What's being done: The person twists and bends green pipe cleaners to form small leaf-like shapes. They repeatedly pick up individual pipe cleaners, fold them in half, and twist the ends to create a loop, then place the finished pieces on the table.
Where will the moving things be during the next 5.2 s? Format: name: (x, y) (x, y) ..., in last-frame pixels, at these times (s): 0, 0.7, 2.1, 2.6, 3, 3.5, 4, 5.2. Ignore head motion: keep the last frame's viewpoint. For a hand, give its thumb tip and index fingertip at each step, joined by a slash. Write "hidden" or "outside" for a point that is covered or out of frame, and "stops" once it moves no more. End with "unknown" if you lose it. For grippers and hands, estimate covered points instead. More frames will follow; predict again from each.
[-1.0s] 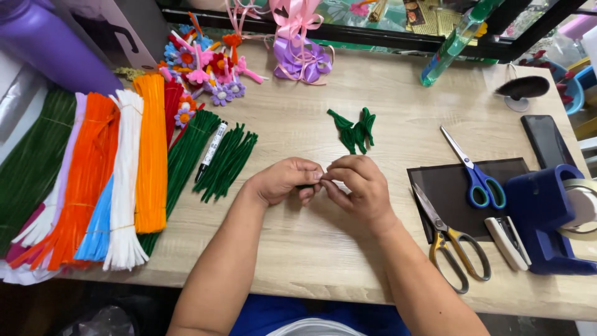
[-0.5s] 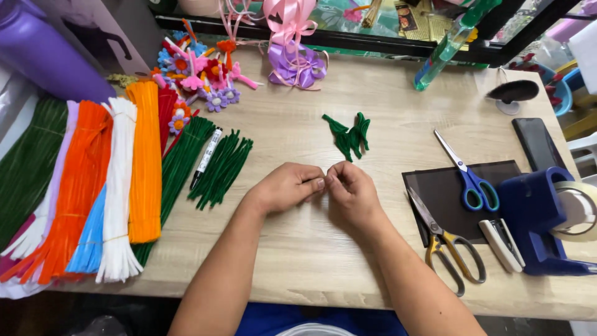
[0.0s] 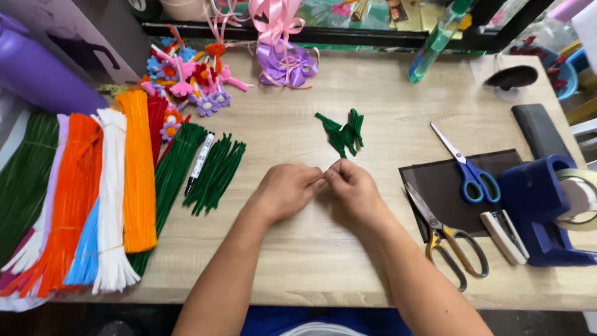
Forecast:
green pipe cleaner leaf: (316, 179) (314, 180) (316, 180) (316, 177) (320, 180) (320, 177) (315, 178) (312, 167)
left hand: (322, 183)/(315, 188) (314, 181)/(313, 192) (311, 181)/(309, 193) (311, 181)/(311, 192) (316, 184)/(313, 189) (317, 182)/(312, 186) (312, 183)/(312, 193) (334, 179)/(338, 152)
right hand: (327, 175)/(326, 179) (318, 183)/(318, 176) (320, 188)/(318, 178) (319, 183)/(320, 173) (326, 183)/(327, 191) (329, 180)/(332, 185) (319, 184)/(320, 173) (322, 180)/(320, 184)

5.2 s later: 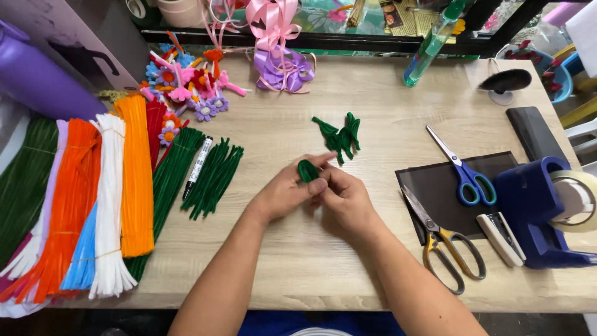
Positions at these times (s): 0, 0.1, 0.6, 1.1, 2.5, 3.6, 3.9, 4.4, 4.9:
green pipe cleaner leaf: (307, 171) (306, 172) (305, 175) (317, 181) (308, 176) (317, 180) (317, 179) (313, 173) (300, 176)
left hand: (329, 183)/(333, 156) (325, 177)/(336, 160) (321, 174)/(331, 161) (321, 167)/(331, 145) (319, 171)/(327, 157) (309, 180)/(310, 171) (309, 180)/(310, 172) (328, 180)/(327, 148) (317, 165)/(334, 159)
right hand: (317, 184)/(315, 188) (316, 185)/(316, 189) (317, 185)/(316, 191) (319, 188)/(321, 193) (318, 183)/(320, 187) (326, 181)/(328, 191) (327, 181)/(328, 190) (321, 176)/(320, 181) (311, 182)/(311, 187)

